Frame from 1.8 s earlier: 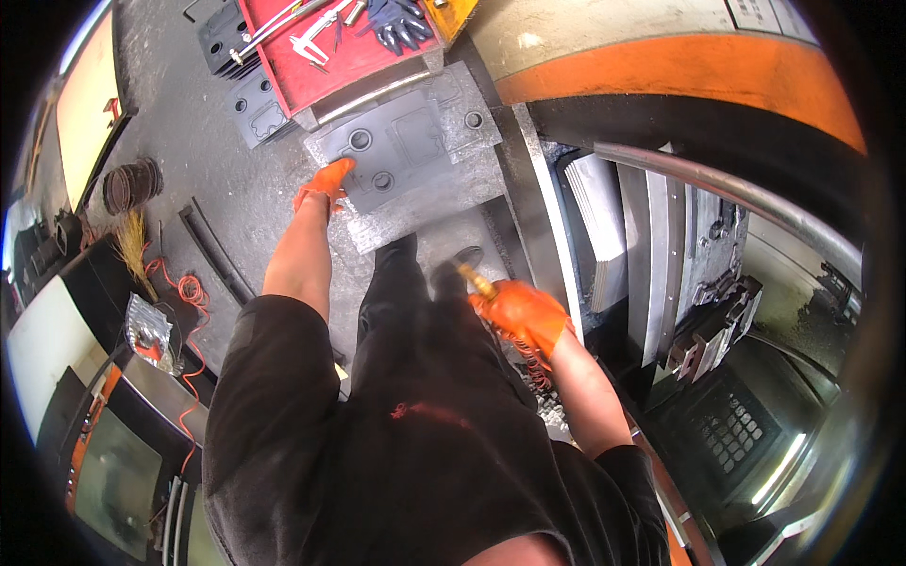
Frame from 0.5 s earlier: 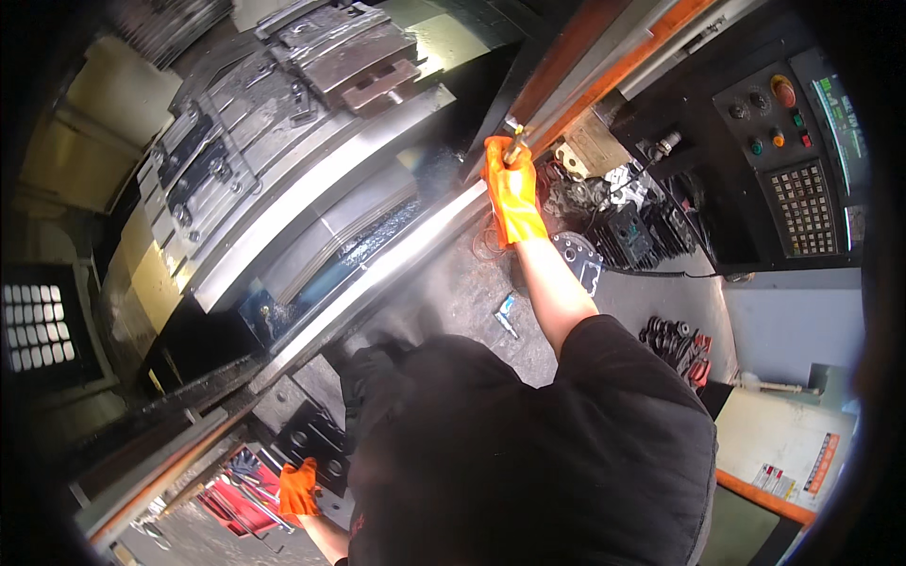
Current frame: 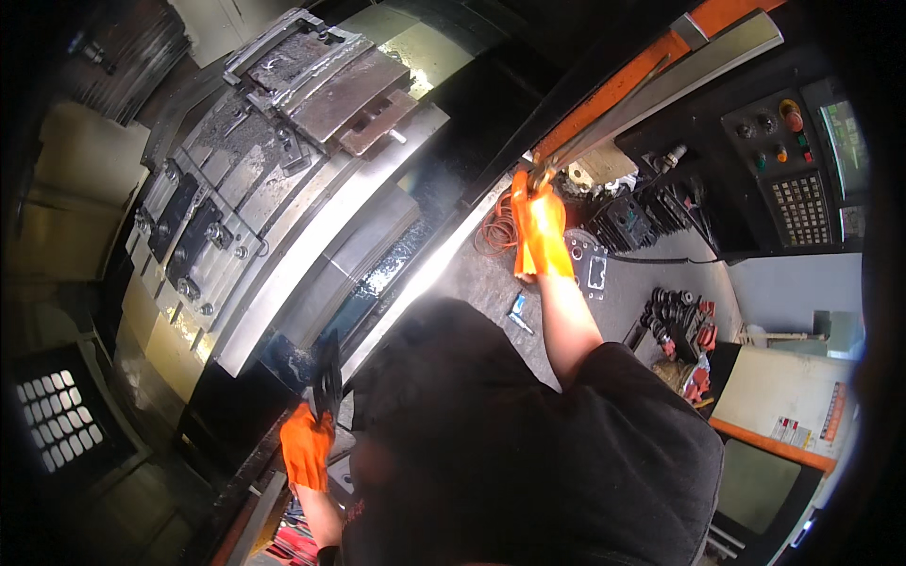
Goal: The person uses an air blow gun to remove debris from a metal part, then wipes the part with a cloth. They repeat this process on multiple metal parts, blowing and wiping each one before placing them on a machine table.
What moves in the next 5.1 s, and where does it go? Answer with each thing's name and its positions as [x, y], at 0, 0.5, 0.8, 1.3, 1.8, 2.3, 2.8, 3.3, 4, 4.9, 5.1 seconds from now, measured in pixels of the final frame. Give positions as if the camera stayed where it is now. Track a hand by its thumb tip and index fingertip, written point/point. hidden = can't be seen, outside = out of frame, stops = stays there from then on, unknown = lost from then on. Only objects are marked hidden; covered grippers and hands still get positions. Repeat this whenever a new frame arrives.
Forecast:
dark gray cast metal plate with two round bosses: [327, 375] [298, 316] [237, 226] [280, 46] [302, 60] [301, 62] [291, 71] [291, 73] [285, 61] stops
left hand: [325, 414]/[319, 409] [230, 336]/[226, 323] [119, 232]/[93, 221] [230, 69]/[233, 88] [259, 79]/[259, 97] [262, 80]/[264, 98] [248, 93]/[258, 100] [245, 100]/[256, 104] [359, 106]/[356, 100] stops
right hand: [520, 173]/[526, 189] [325, 262]/[331, 288] [319, 163]/[302, 150] [312, 6]/[342, 16] [327, 28]/[355, 26] [334, 29]/[354, 33] [323, 35]/[341, 39] [320, 37]/[339, 43] [298, 18]/[287, 21] [323, 23]/[315, 24] [355, 37]/[335, 40]

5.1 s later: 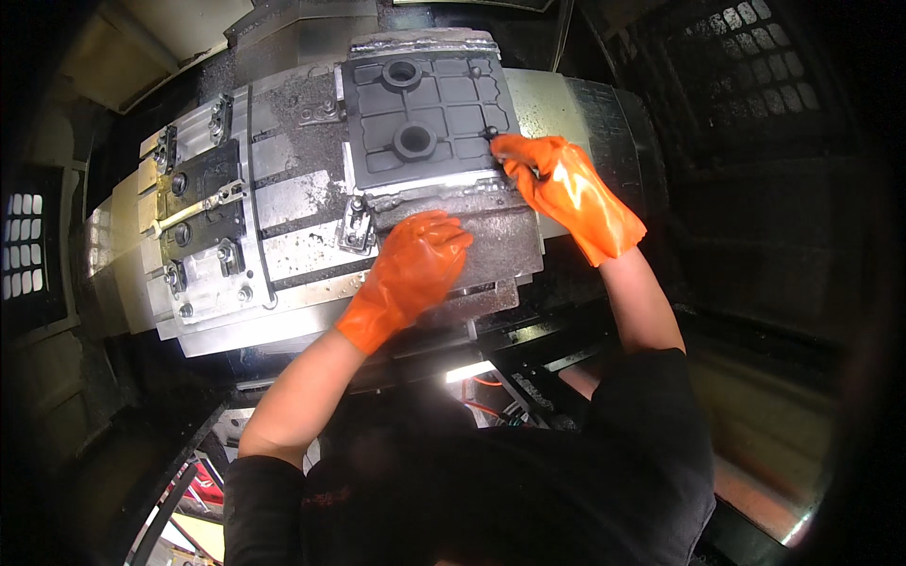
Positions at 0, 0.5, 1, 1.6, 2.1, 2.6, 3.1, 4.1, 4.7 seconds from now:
left hand: [459, 253]/[466, 240] [455, 251]/[461, 236] [460, 247]/[466, 237] [464, 266]/[471, 241] [466, 268]/[476, 246] [355, 78]/[362, 63] [346, 65]/[355, 43] [265, 365]/[264, 365] [278, 400]/[275, 401]
right hand: [529, 166]/[505, 149] [526, 154]/[506, 139] [380, 191]/[355, 169] [360, 67]/[350, 59] [364, 67]/[357, 58] [532, 151]/[538, 160] [544, 152]/[551, 162] [638, 482]/[642, 484] [638, 474]/[637, 480]

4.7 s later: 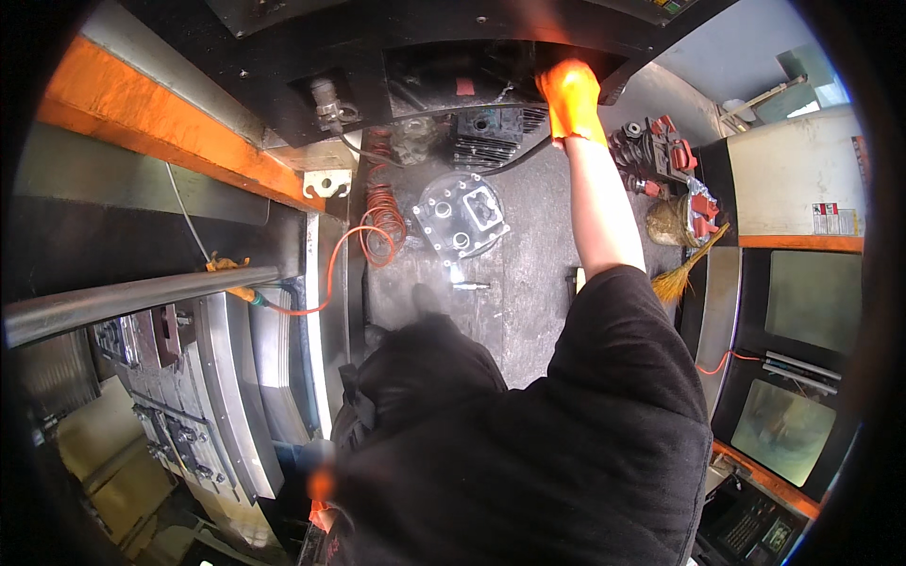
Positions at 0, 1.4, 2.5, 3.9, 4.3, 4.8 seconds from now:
dark gray cast metal plate with two round bosses: [110, 337] [110, 337] [110, 337] [110, 337] [138, 307] [122, 309]
crumpled clear plastic scrap: hidden [396, 156] [202, 431] [109, 250] [144, 241] [144, 247]
left hand: [326, 454]/[333, 456] [286, 364]/[277, 350] [197, 447]/[208, 434] [101, 296]/[100, 288] [121, 264]/[123, 257] [103, 274]/[109, 259]
right hand: [534, 71]/[558, 72] [420, 133]/[419, 152] [191, 424]/[196, 413] [103, 235]/[109, 235] [138, 220]/[145, 223] [136, 228]/[143, 230]

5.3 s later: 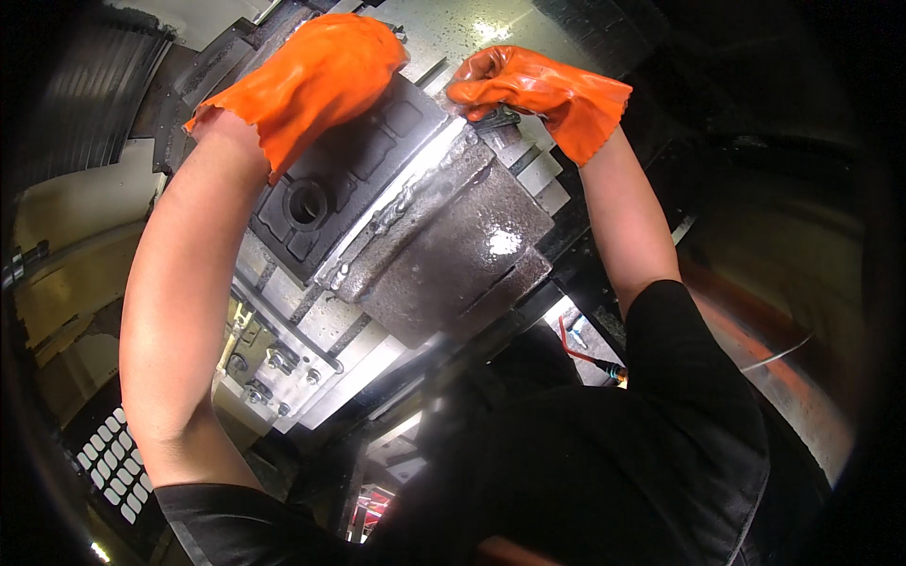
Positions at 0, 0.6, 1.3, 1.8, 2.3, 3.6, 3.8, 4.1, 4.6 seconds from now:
dark gray cast metal plate with two round bosses: [344, 158] [342, 153] [349, 154] [350, 161] [332, 139] [313, 145] stops
left hand: [358, 70]/[387, 56] [352, 66]/[386, 50] [361, 75]/[392, 60] [366, 78]/[383, 42] [261, 196]/[274, 197] [445, 270]/[440, 249] [444, 267]/[438, 244] stops
right hand: [453, 93]/[451, 94] [445, 101]/[477, 97] [441, 103]/[465, 99] [445, 102]/[454, 89] [394, 59]/[412, 66] [297, 41]/[286, 49] [306, 40]/[295, 45] [434, 146]/[397, 137] [432, 144]/[399, 134]

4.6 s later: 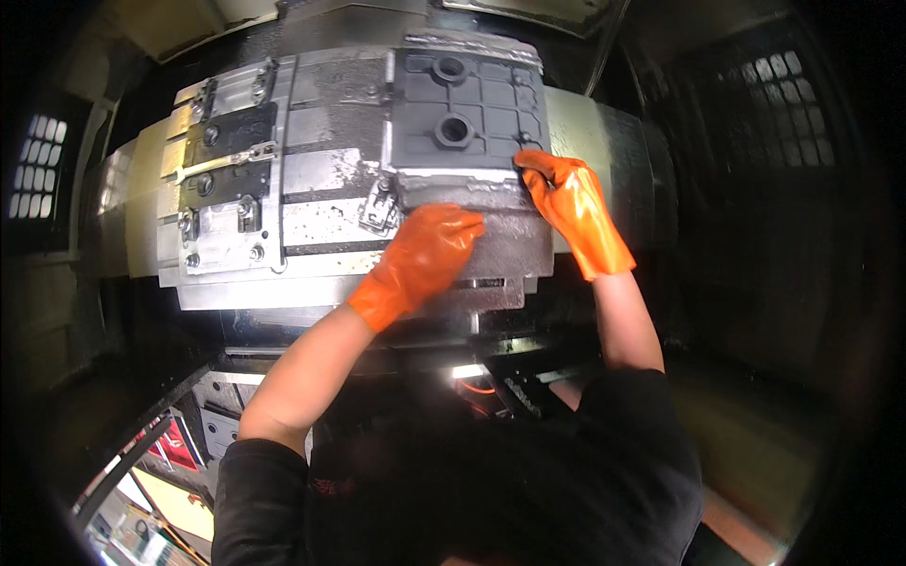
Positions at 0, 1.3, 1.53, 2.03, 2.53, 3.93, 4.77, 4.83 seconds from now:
left hand: [467, 246]/[482, 228] [470, 257]/[484, 234] [473, 249]/[486, 231] [469, 215]/[477, 202] [511, 100]/[507, 62] [502, 95]/[501, 69] [494, 255]/[507, 245] [486, 273]/[498, 262]
right hand: [537, 175]/[525, 154] [448, 56]/[461, 34] [428, 92]/[450, 59] [490, 76]/[510, 64] [549, 115]/[543, 138] [552, 51]/[554, 46] [521, 41]/[521, 40] [519, 44]/[520, 43]

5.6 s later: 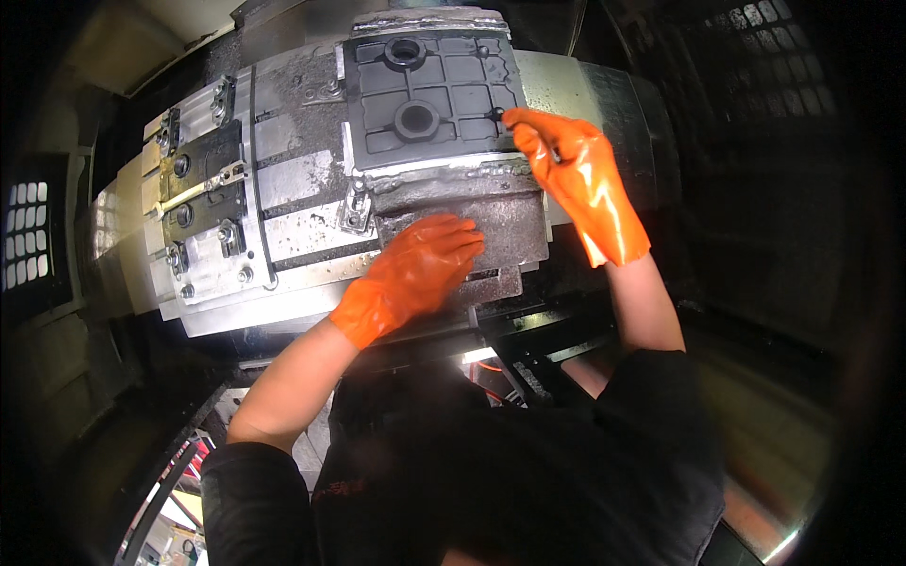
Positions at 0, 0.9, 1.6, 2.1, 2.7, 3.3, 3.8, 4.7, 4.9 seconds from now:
crumpled clear plastic scrap: hidden hidden hidden hidden hidden [553, 131] [455, 159] [407, 218] [372, 253]
left hand: [464, 265]/[477, 247] [475, 272]/[484, 254] [473, 270]/[485, 250] [471, 269]/[485, 254] [522, 113]/[548, 94] [508, 99]/[522, 95] [421, 166]/[419, 150] [367, 221]/[382, 217] [370, 247]/[379, 251]
right hand: [520, 145]/[505, 129] [344, 39]/[345, 30] [358, 109]/[346, 94] [374, 176]/[359, 160] [551, 127]/[545, 148] [579, 131]/[576, 136] [481, 139]/[470, 127] [388, 218]/[377, 202] [393, 178]/[386, 158]

